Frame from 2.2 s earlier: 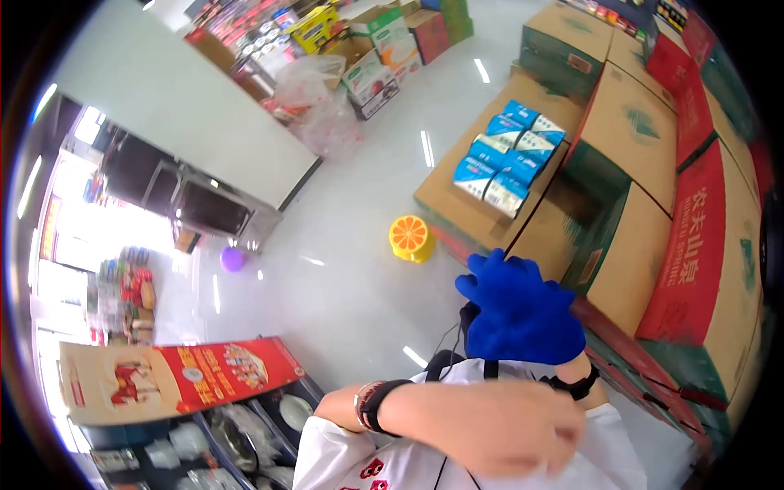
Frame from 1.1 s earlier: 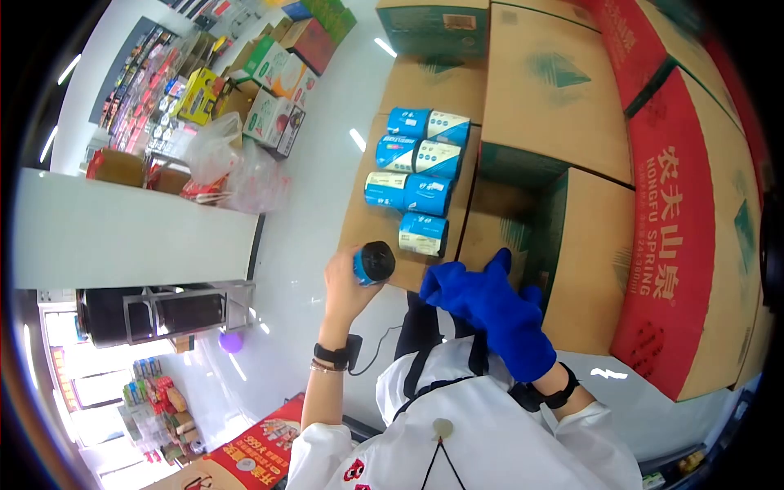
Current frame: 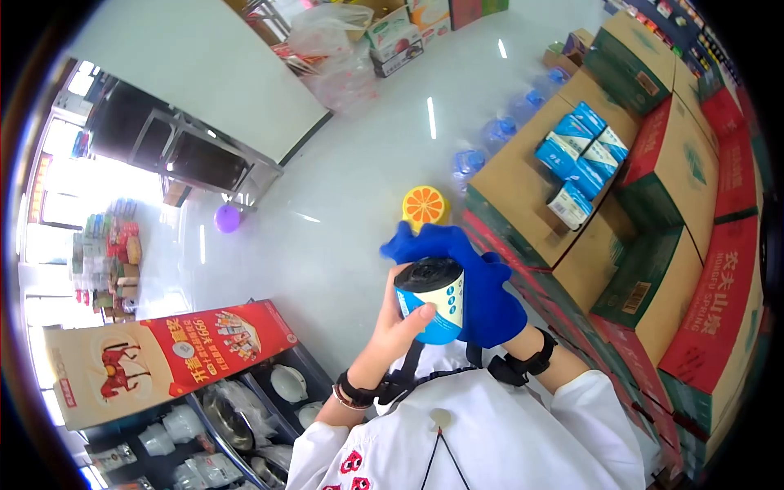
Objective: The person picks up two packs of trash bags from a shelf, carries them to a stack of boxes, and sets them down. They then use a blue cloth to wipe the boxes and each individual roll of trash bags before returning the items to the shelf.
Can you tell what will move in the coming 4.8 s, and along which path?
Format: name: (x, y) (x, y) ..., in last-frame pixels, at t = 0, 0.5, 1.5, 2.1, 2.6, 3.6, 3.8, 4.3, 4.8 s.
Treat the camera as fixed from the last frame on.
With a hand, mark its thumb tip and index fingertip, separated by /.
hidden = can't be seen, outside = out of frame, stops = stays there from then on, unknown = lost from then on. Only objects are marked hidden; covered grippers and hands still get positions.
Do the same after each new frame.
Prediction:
blue cloth: (483, 288) (395, 325) (391, 344) (375, 361) (371, 359) (411, 333) (438, 327) (523, 324) (593, 336)
blue-labeled trash bag roll: (430, 300) (339, 304) (335, 340) (321, 375) (329, 361) (358, 351) (362, 323) (549, 250) (615, 283)
left hand: (434, 301)/(414, 260) (357, 316)/(326, 285) (332, 345)/(318, 310) (346, 383)/(314, 316) (382, 378)/(316, 315) (380, 361)/(337, 309) (366, 315)/(345, 289) (547, 252)/(535, 213) (611, 277)/(600, 258)
right hand: (426, 301)/(425, 245) (364, 312)/(357, 280) (354, 330)/(343, 297) (342, 335)/(337, 331) (337, 368)/(326, 317) (370, 333)/(381, 314) (408, 320)/(412, 300) (508, 307)/(506, 296) (583, 317)/(586, 298)

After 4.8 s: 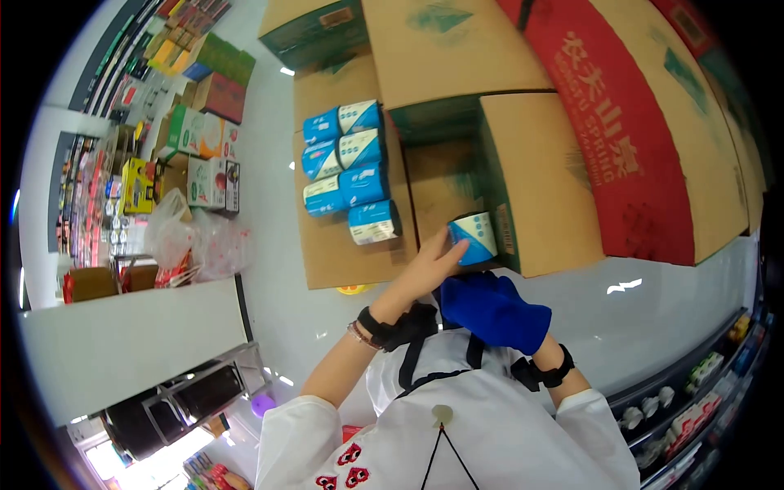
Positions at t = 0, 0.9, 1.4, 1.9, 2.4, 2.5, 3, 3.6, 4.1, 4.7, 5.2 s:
blue cloth: (492, 311) (458, 305) (432, 319) (411, 314) (419, 303) (421, 293) (426, 291) (420, 288) (419, 298) (443, 301) (430, 310)
blue-labeled trash bag roll: (473, 238) (455, 242) stops
blue-labeled trash bag roll: (374, 222) (365, 229) (331, 313) (364, 328) (372, 309) (370, 292) (359, 289) (363, 319) (363, 301) (380, 319) (373, 327)
left hand: (463, 239)/(447, 220) (368, 231)/(339, 218) (278, 301)/(327, 279) (307, 316)/(350, 284) (329, 299)/(333, 288) (363, 304)/(335, 280) (330, 297)/(320, 266) (319, 313)/(352, 275) (316, 308)/(324, 270) (417, 361)/(337, 277) (399, 350)/(332, 290)
right hand: (464, 310)/(451, 292) (428, 310)/(401, 290) (413, 300)/(373, 281) (363, 337)/(360, 269) (365, 316)/(360, 266) (366, 314)/(367, 257) (372, 282)/(364, 247) (363, 283)/(372, 254) (369, 297)/(364, 258) (391, 258)/(363, 257) (369, 330)/(350, 276)

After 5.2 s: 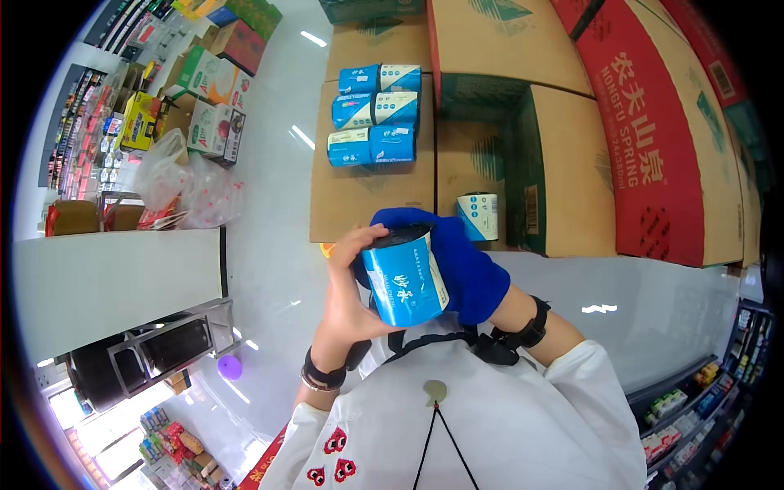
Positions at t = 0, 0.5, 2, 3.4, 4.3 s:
blue cloth: (468, 267) (466, 272) (472, 267) (484, 237) (465, 238)
blue-labeled trash bag roll: (404, 277) (345, 229) (474, 175) stops
blue-labeled trash bag roll: (349, 148) (349, 148) (358, 180) (425, 234) (413, 228)
left hand: (421, 309)/(366, 230) (368, 257)/(326, 195) (360, 198)/(340, 164) (410, 259)/(361, 210) (390, 233)/(360, 193)
right hand: (401, 280)/(385, 220) (435, 269)/(423, 249) (450, 270)/(435, 242) (421, 234)/(418, 189) (419, 232)/(421, 189)

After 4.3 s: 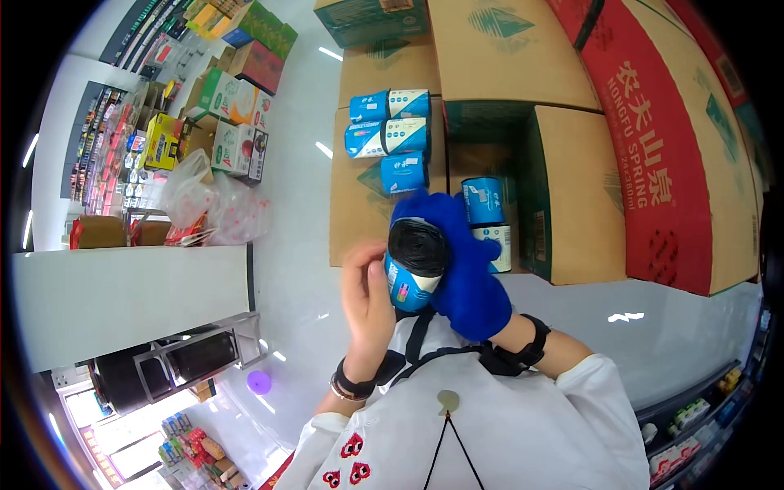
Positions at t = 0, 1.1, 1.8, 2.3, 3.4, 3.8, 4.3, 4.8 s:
blue cloth: (468, 269) (446, 280) (465, 292) (464, 286) (477, 281) (468, 280) (474, 273) (464, 280)
blue-labeled trash bag roll: (415, 263) (346, 227) (505, 154) stops
blue-labeled trash bag roll: (403, 173) (403, 173) (403, 173) (403, 189) (425, 277) (411, 259) (401, 291) (403, 251)
left hand: (393, 270)/(366, 231) (365, 235)/(324, 210) (486, 183)/(481, 149) (405, 201)/(386, 168) (418, 304)/(372, 243) (439, 289)/(377, 245) (383, 300)/(372, 246) (417, 274)/(362, 239)
right hand: (425, 264)/(424, 224) (436, 299)/(426, 261) (450, 285)/(434, 256) (452, 295)/(443, 259) (407, 294)/(407, 231) (417, 273)/(427, 223) (432, 262)/(435, 232) (421, 266)/(422, 218)

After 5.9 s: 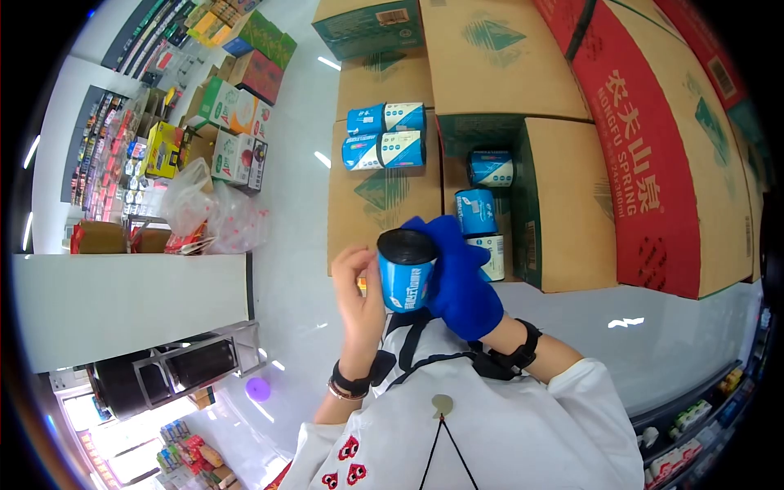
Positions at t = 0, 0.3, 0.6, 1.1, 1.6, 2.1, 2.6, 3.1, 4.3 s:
blue cloth: (459, 279) (463, 276) (473, 279) (458, 280) (477, 298) (484, 308) (466, 285) (411, 297) (396, 272)
blue-labeled trash bag roll: (405, 269) (413, 274) (425, 292) (378, 268) (572, 171) (599, 212) stops
blue-labeled trash bag roll: (360, 152) (360, 152) (360, 152) (360, 152) (360, 152) (360, 152) (360, 152) (359, 160) (342, 226)
left hand: (377, 266)/(370, 243) (421, 291)/(387, 248) (406, 288)/(384, 244) (347, 272)/(379, 239) (550, 214)/(531, 150) (571, 269)/(595, 202) (434, 214)/(448, 159) (357, 184)/(349, 156) (346, 255)/(338, 209)
right hand: (423, 268)/(418, 234) (425, 256)/(426, 226) (425, 258)/(419, 245) (422, 272)/(421, 256) (440, 268)/(432, 271) (449, 285)/(452, 286) (454, 254)/(446, 258) (393, 275)/(401, 276) (367, 261)/(384, 222)

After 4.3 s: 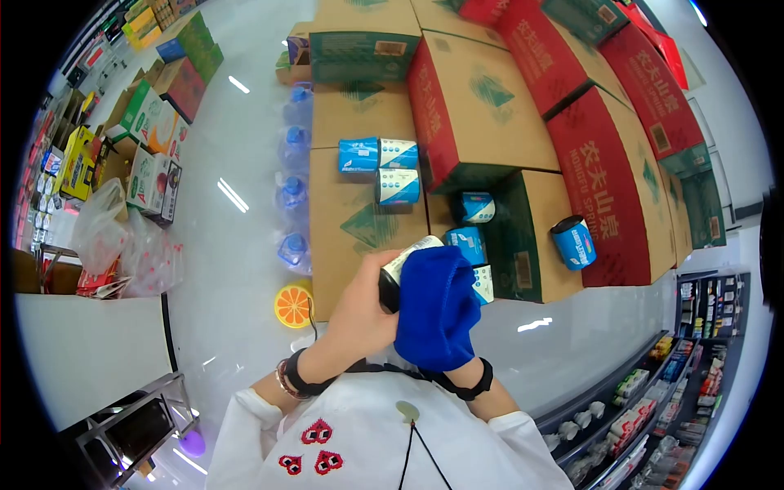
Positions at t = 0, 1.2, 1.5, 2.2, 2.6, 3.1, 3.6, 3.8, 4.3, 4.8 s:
blue cloth: (437, 309) (441, 314) (447, 316) (431, 317) (444, 308) (437, 310) (443, 308) (453, 305) (445, 301) (451, 304)
blue-labeled trash bag roll: (405, 269) (419, 255) (417, 277) (394, 262) (397, 285) (399, 276) (410, 286) (422, 302) (467, 211) (578, 199)
left hand: (421, 299)/(398, 252) (432, 299)/(391, 222) (422, 310)/(397, 240) (403, 280)/(374, 216) (382, 285)/(388, 229) (374, 264)/(372, 230) (388, 267)/(377, 227) (409, 308)/(403, 259) (475, 213)/(447, 184) (551, 219)/(576, 192)
right hand: (400, 302)/(418, 262) (389, 288)/(435, 231) (381, 303)/(446, 231) (401, 296)/(419, 264) (379, 297)/(429, 231) (393, 295)/(421, 246) (389, 289)/(415, 244) (444, 267)/(417, 256) (412, 289)/(440, 277) (450, 281)/(460, 280)

